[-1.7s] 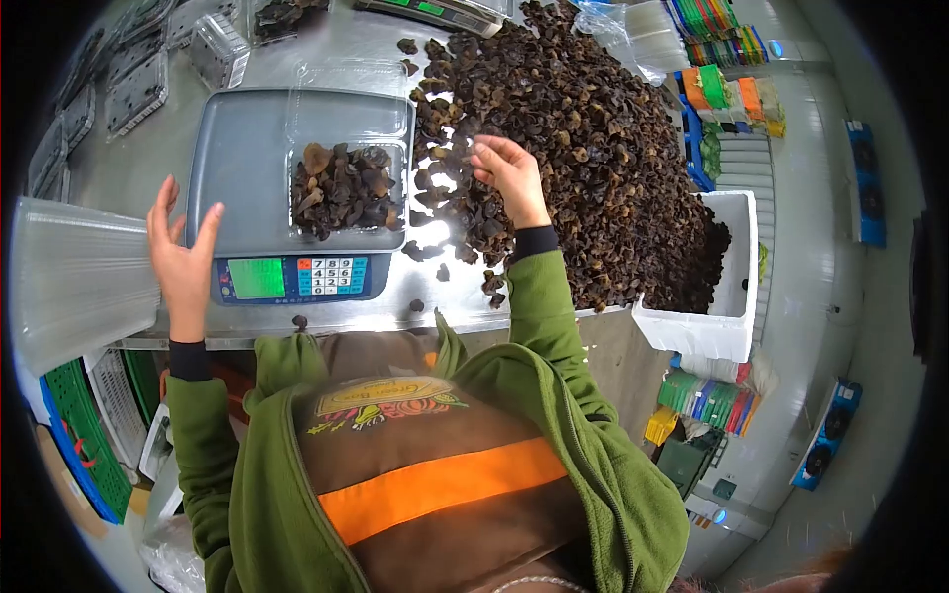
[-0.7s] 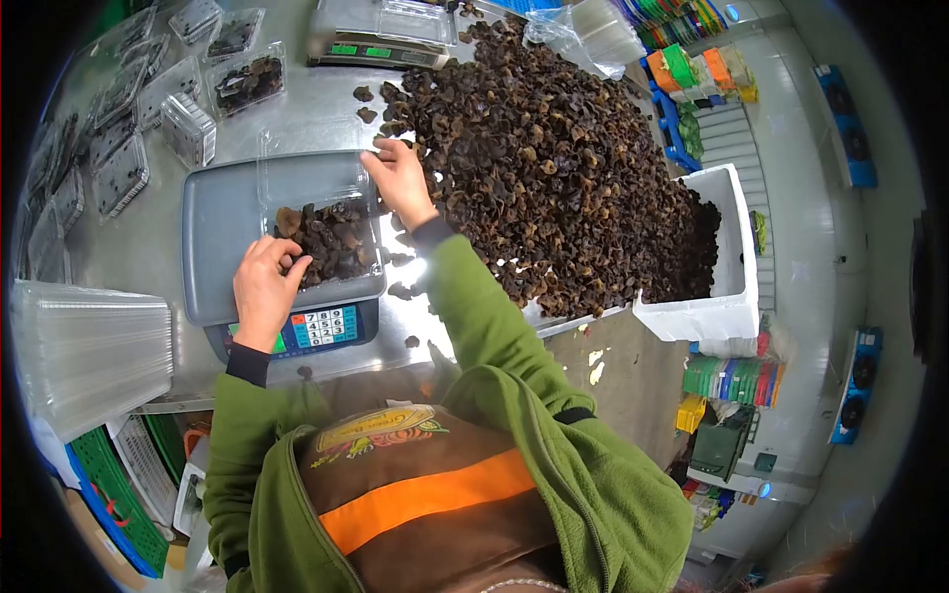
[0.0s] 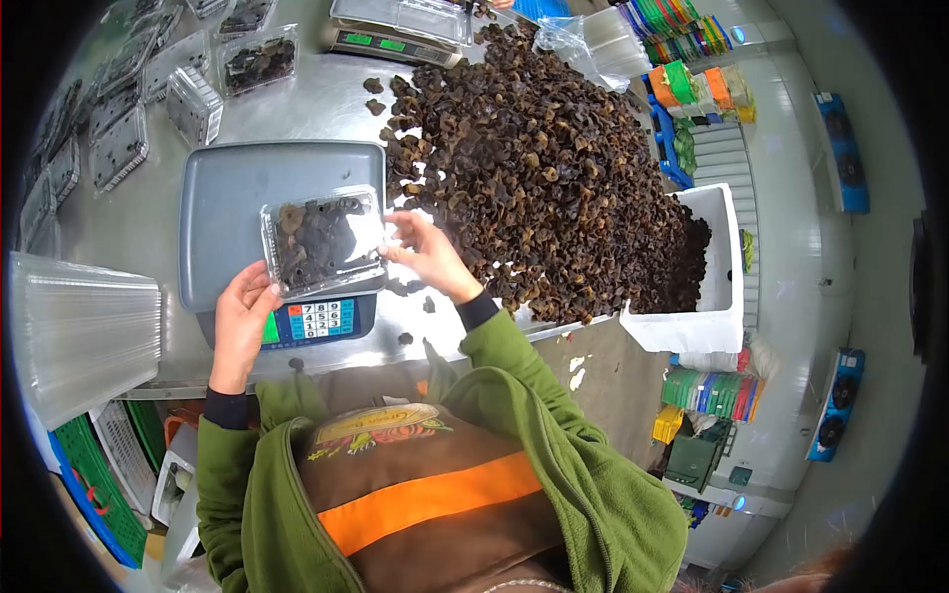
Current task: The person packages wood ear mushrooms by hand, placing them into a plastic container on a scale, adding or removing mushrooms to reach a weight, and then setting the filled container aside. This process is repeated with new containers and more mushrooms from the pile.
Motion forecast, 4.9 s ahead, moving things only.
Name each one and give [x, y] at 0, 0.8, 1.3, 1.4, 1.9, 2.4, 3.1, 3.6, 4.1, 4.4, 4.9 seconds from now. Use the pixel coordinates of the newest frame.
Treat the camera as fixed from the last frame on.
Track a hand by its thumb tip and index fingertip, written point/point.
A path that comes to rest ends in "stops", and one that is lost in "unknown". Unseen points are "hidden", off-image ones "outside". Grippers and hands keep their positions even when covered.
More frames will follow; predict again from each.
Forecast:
clear plastic clamshell container: [323, 242] [126, 24] outside outside outside hidden hidden hidden hidden hidden hidden
clear plastic clamshell container: hidden hidden hidden hidden hidden [138, 272] [331, 217] [330, 219] [318, 215] [313, 224] [313, 224]
handful of wood ear mushrooms: hidden hidden hidden hidden hidden hidden [470, 210] [415, 207] [332, 224] [312, 238] [312, 238]
left hand: [264, 279]/[263, 263] [55, 165]/[57, 139] [43, 392]/[44, 394] [41, 388]/[43, 390] unknown
right hand: [383, 250]/[386, 223] [305, 180]/[305, 159] [427, 237]/[424, 235] [422, 242]/[420, 238] [424, 250]/[422, 240] [416, 269]/[483, 244] [462, 222]/[468, 204] [399, 204]/[409, 186] [358, 234]/[353, 208] [391, 287]/[411, 246] [441, 236]/[450, 220]

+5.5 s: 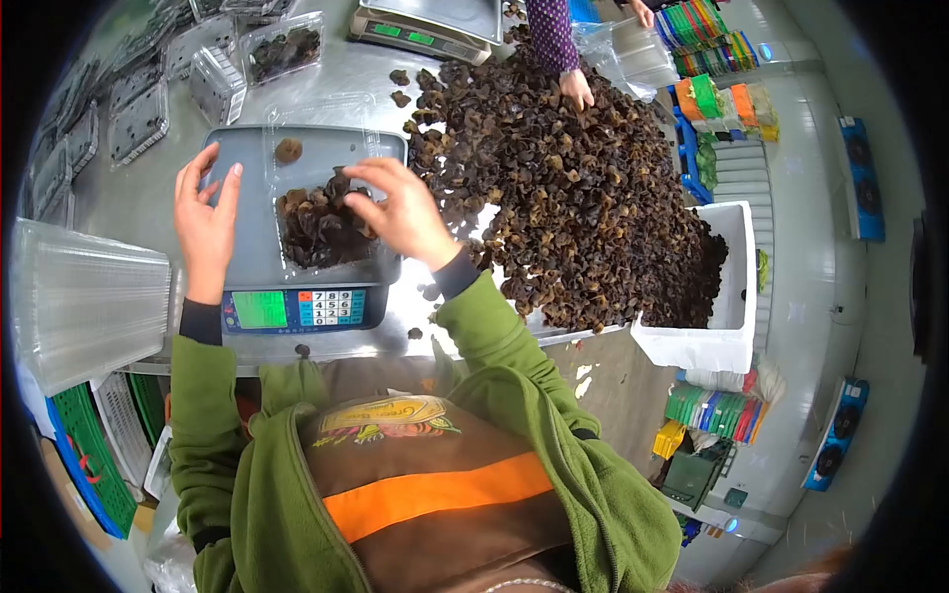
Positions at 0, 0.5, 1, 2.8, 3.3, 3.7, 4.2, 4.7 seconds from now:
clear plastic clamshell container: hidden hidden hidden hidden [127, 159] [334, 197] [328, 211] [331, 208]
handful of wood ear mushrooms: hidden hidden hidden hidden hidden [494, 166] [471, 211] [332, 212]
left hand: [233, 168]/[217, 148] [262, 112]/[257, 136] [278, 254]/[277, 222] unknown
right hand: [352, 201]/[352, 174] [453, 179]/[448, 170] [406, 231]/[401, 214] unknown

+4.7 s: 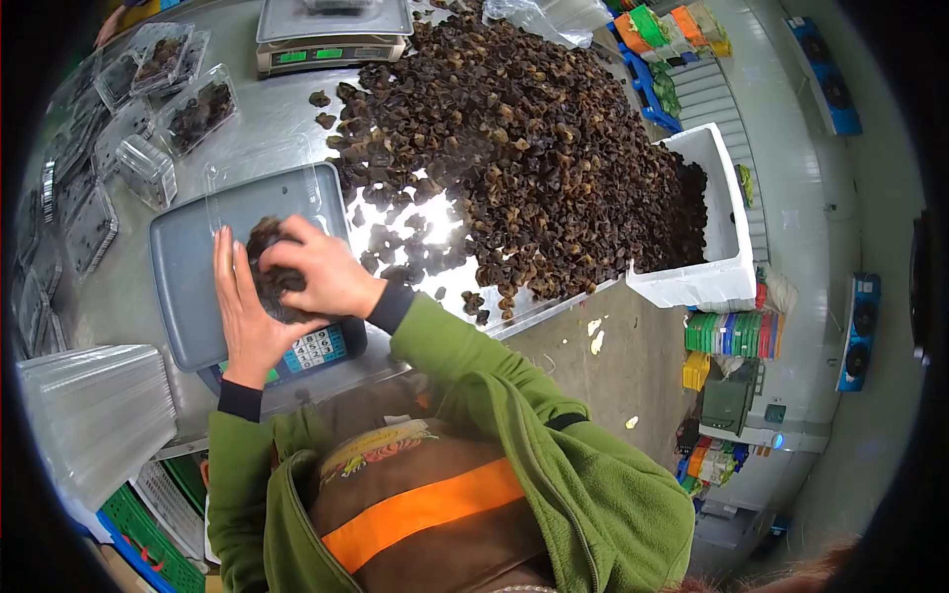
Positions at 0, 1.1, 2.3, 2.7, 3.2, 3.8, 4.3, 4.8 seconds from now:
left hand: [318, 310]/[240, 239] [159, 314]/[137, 300] [131, 310]/[100, 309] [137, 299]/[108, 297] [152, 271]/[130, 261] [128, 311]/[107, 307] [128, 311]/[119, 305] [245, 319]/[237, 300]
right hand: [291, 292]/[274, 264] [396, 256]/[403, 237] [372, 203]/[383, 171] [261, 223]/[263, 193] [317, 172]/[317, 158] [357, 145]/[382, 110] [298, 92]/[299, 109] [355, 291]/[354, 255]

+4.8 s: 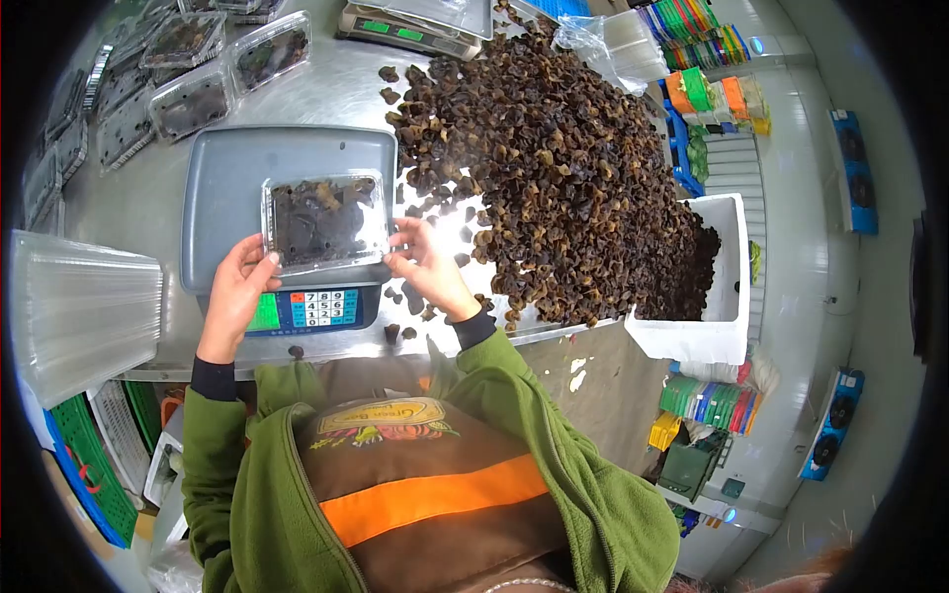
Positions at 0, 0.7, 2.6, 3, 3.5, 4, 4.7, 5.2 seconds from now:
clear plastic clamshell container: [325, 221] [111, 44] hidden hidden hidden hidden hidden hidden
handful of wood ear mushrooms: hidden hidden hidden [417, 219] [431, 206] [313, 217] [321, 214] [321, 214]
small bunch of wood ear mushrooms: hidden hidden hidden hidden hidden hidden [437, 247] [312, 205]
left hand: [272, 255]/[266, 236] [95, 129]/[96, 116] unknown
right hand: [389, 259]/[396, 226] [346, 195]/[350, 168] unknown

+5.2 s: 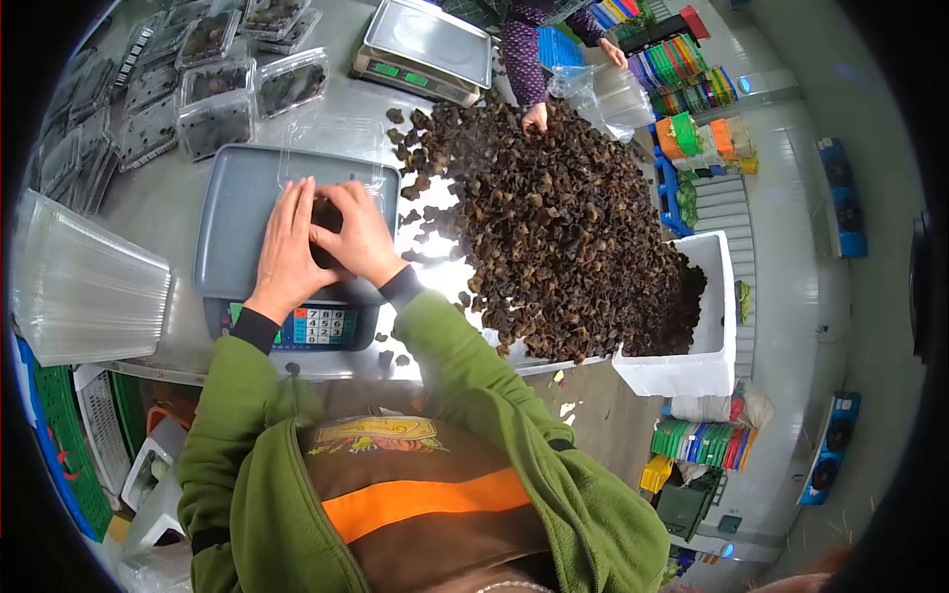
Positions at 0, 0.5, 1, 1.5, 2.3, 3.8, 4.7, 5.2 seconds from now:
clear plastic clamshell container: [334, 215] [334, 215] [334, 215] [333, 212] [332, 219] [198, 23] [198, 23] hidden
left hand: [344, 266]/[308, 177] [321, 255]/[267, 170] [262, 227]/[202, 166] [315, 256]/[294, 170] [224, 188]/[210, 180] [45, 316]/[36, 311] [49, 319]/[49, 324] unknown
right hand: [318, 223]/[326, 193] [409, 194]/[413, 181] [444, 230]/[451, 216] [334, 166]/[344, 144] [395, 110]/[392, 119] [443, 252]/[442, 245] [423, 267]/[423, 255] [456, 302]/[501, 287]

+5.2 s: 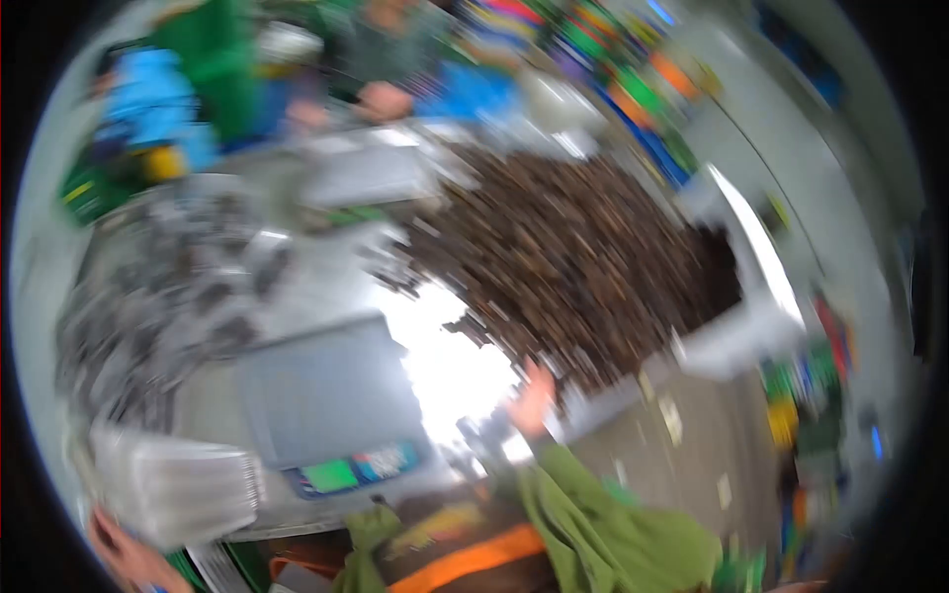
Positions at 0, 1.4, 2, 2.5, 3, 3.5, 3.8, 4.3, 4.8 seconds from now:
clear plastic clamshell container: [148, 474] [355, 378] [343, 371] [340, 376] stops
handful of wood ear mushrooms: hidden [504, 347] [345, 387] stops
small bunch of wood ear mushrooms: hidden hidden hidden [463, 358] [325, 373] [332, 389] hidden hidden hidden
left hand: [101, 515]/[94, 513] [375, 433]/[344, 391] [362, 399]/[321, 348] [343, 405]/[291, 365] [361, 401]/[303, 351] [355, 408]/[296, 356] [236, 411]/[214, 390] [215, 434]/[201, 418] [244, 410]/[229, 396]
right hand: [495, 395]/[529, 364] [490, 354]/[492, 341] [393, 359]/[393, 327] [454, 367]/[460, 352] [334, 395]/[319, 372] [421, 341]/[416, 331] [455, 338]/[454, 327] [348, 294]/[357, 283] [393, 346]/[392, 328]

